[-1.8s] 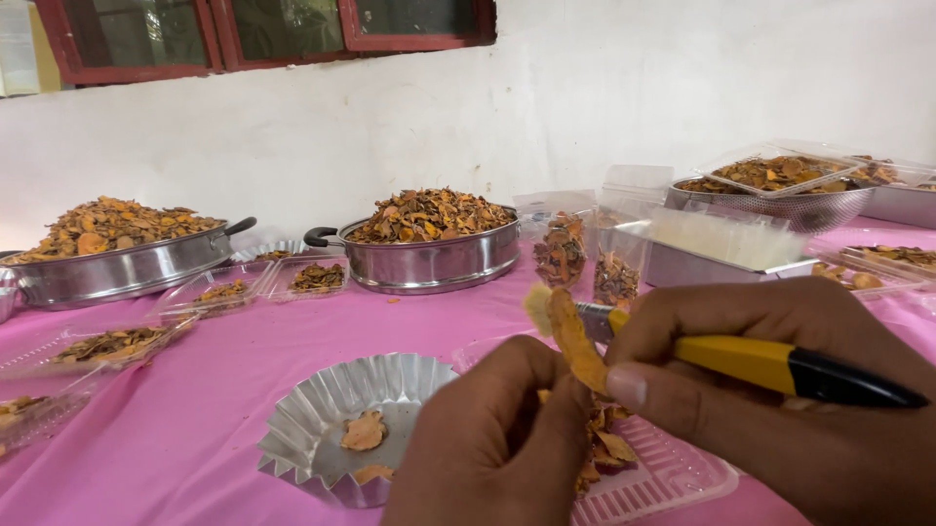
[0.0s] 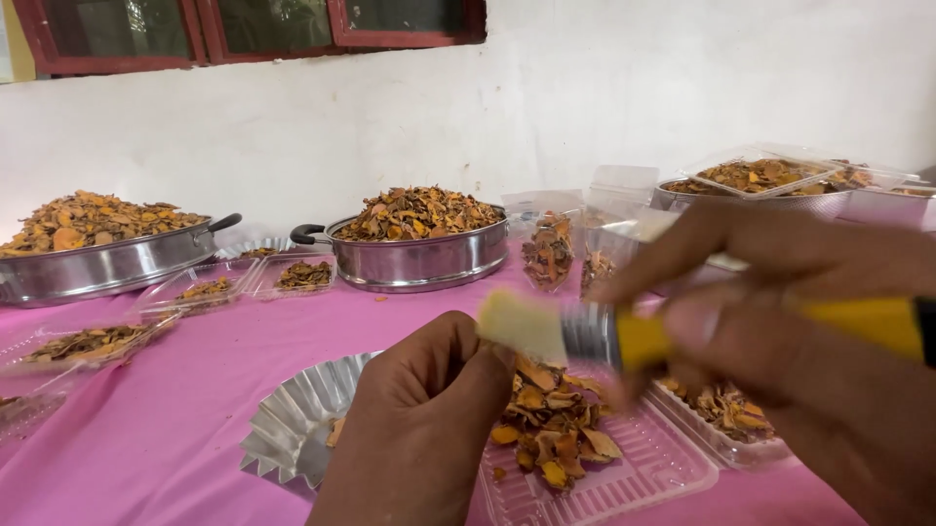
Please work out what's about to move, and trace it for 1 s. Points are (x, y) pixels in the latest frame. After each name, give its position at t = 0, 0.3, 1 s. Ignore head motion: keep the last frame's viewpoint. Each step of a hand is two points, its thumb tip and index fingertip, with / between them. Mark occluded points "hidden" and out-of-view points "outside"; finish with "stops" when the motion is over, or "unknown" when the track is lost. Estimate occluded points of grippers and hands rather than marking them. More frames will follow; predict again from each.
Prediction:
long dried turmeric slice: hidden (516, 352) (498, 336)
left hand: (508, 353)/(472, 404) (500, 355)/(467, 409) (489, 357)/(463, 413)

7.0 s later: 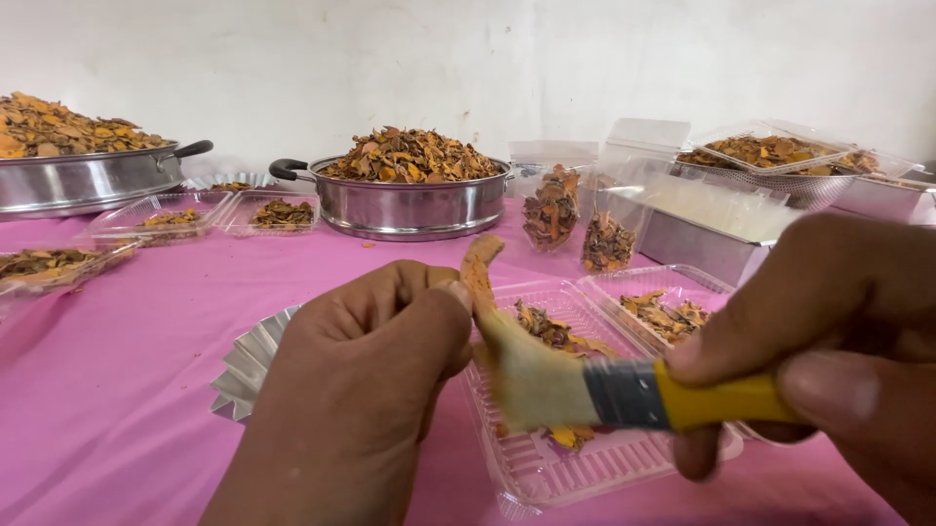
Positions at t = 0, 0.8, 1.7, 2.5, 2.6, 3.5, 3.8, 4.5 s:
yellow-handled paintbrush: hidden (759, 368) (752, 387) (748, 350) (744, 343) (788, 319) (790, 327) (791, 346)
long dried turmeric slice: (481, 292) (283, 233) (332, 416) stops
left hand: (467, 306)/(419, 357) (273, 294)/(274, 320) (301, 357)/(293, 396) (517, 402)/(511, 399) (584, 416)/(573, 409) (579, 418)/(555, 422) (600, 440)/(587, 444) (596, 408)/(576, 415)

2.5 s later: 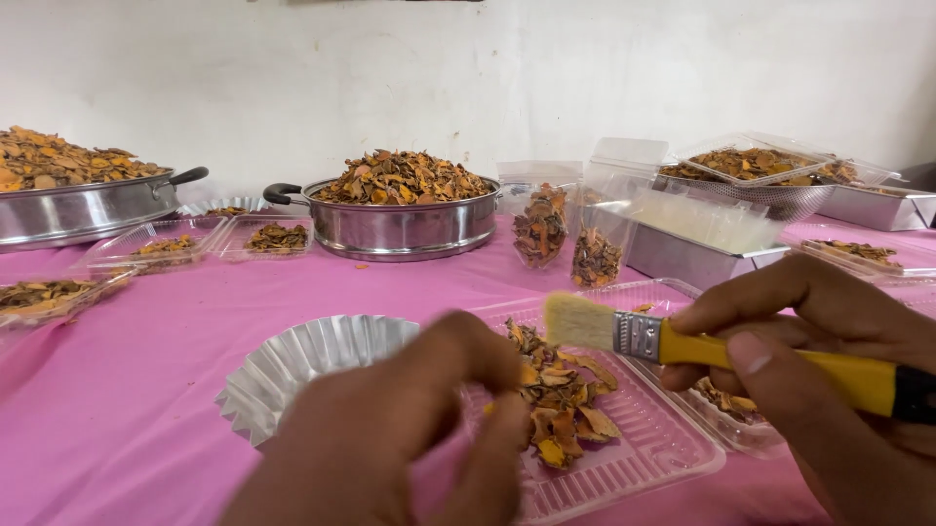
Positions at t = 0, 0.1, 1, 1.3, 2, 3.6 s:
yellow-handled paintbrush: (724, 352) (720, 346) (764, 324) (768, 331) (768, 349) (718, 227)
left hand: (514, 408)/(509, 406) (576, 419)/(567, 413) (573, 422)/(551, 428) (592, 441)/(581, 446) (588, 412)/(570, 420) (531, 303)/(484, 346)
right hand: (742, 332)/(686, 330) (727, 333)/(678, 330) (785, 307)/(752, 300) (795, 325)/(766, 312) (788, 337)/(751, 328) (683, 266)/(693, 273)

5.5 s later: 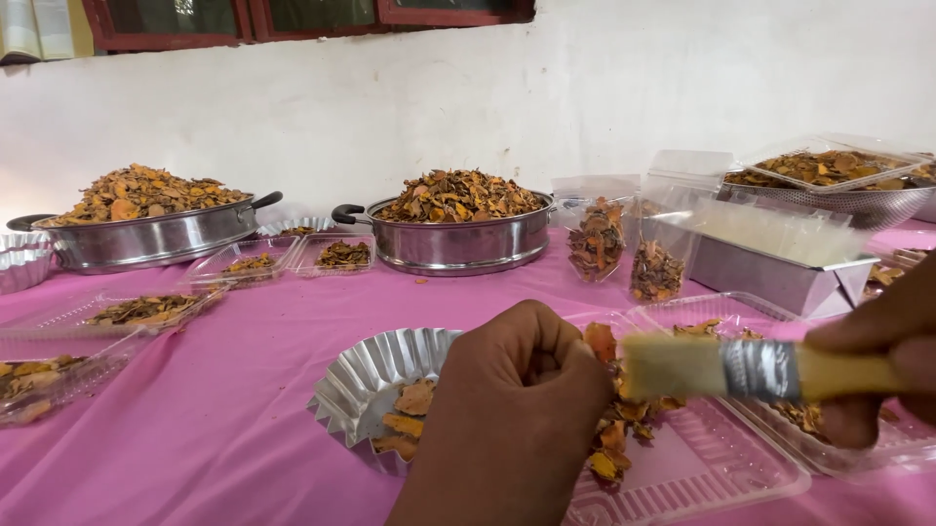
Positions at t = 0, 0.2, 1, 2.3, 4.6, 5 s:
yellow-handled paintbrush: (841, 370) (812, 376) (846, 315) (744, 351) hidden hidden
small reddish-orange turmeric slice: (600, 343) (586, 330) (594, 339) (643, 330) hidden hidden
left hand: (589, 365)/(567, 399) (584, 360)/(576, 394) (584, 356)/(561, 394) (603, 345)/(618, 379) (589, 344)/(569, 388) (439, 336)/(423, 372)
right hand: (875, 351)/(788, 382) (882, 361)/(773, 334) (911, 305)/(820, 268) (655, 344)/(641, 353) unknown

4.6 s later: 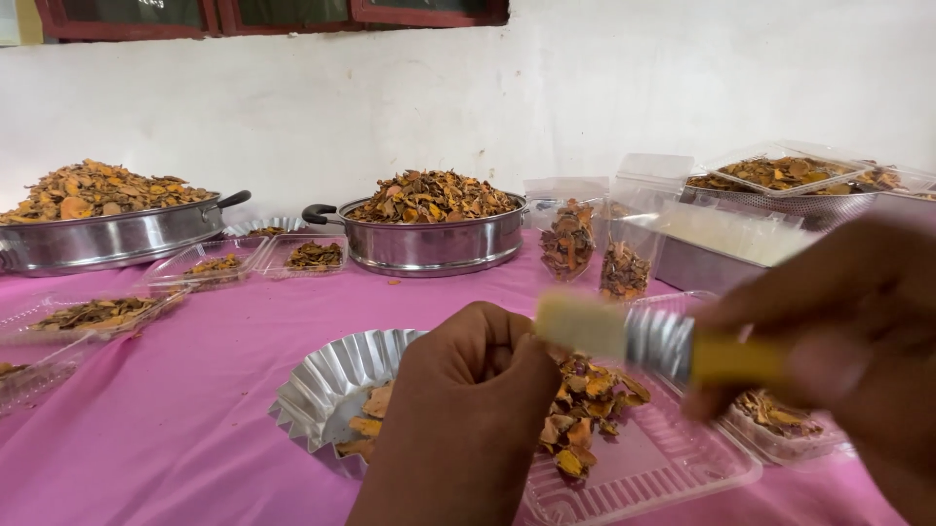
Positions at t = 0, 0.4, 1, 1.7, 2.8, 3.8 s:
yellow-handled paintbrush: hidden hidden (558, 379) (587, 376) (698, 298) (766, 386)
dark-tipped dried turmeric slice: hidden hidden hidden hidden (565, 349) (549, 317)
left hand: (556, 343)/(534, 386) (406, 336)/(388, 373) (430, 359)/(418, 378) (493, 379)/(486, 408) (578, 344)/(552, 389) (565, 320)/(527, 368)

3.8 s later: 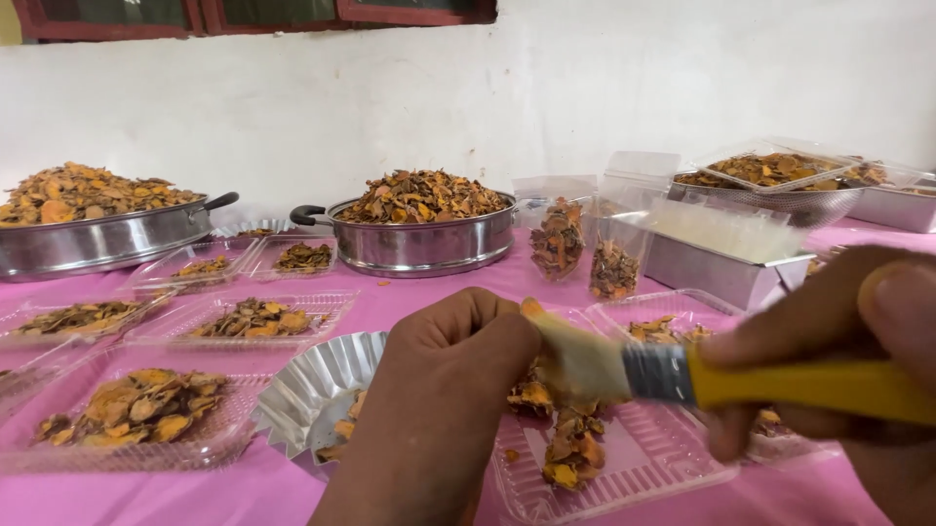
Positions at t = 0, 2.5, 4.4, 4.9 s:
yellow-handled paintbrush: (746, 380) hidden (767, 384) (816, 340)
dark-tipped dried turmeric slice: (534, 314) (593, 362) hidden (576, 349)
left hand: (550, 317)/(511, 365) (576, 358)/(520, 375) (564, 374)/(524, 424) (565, 376)/(542, 425)

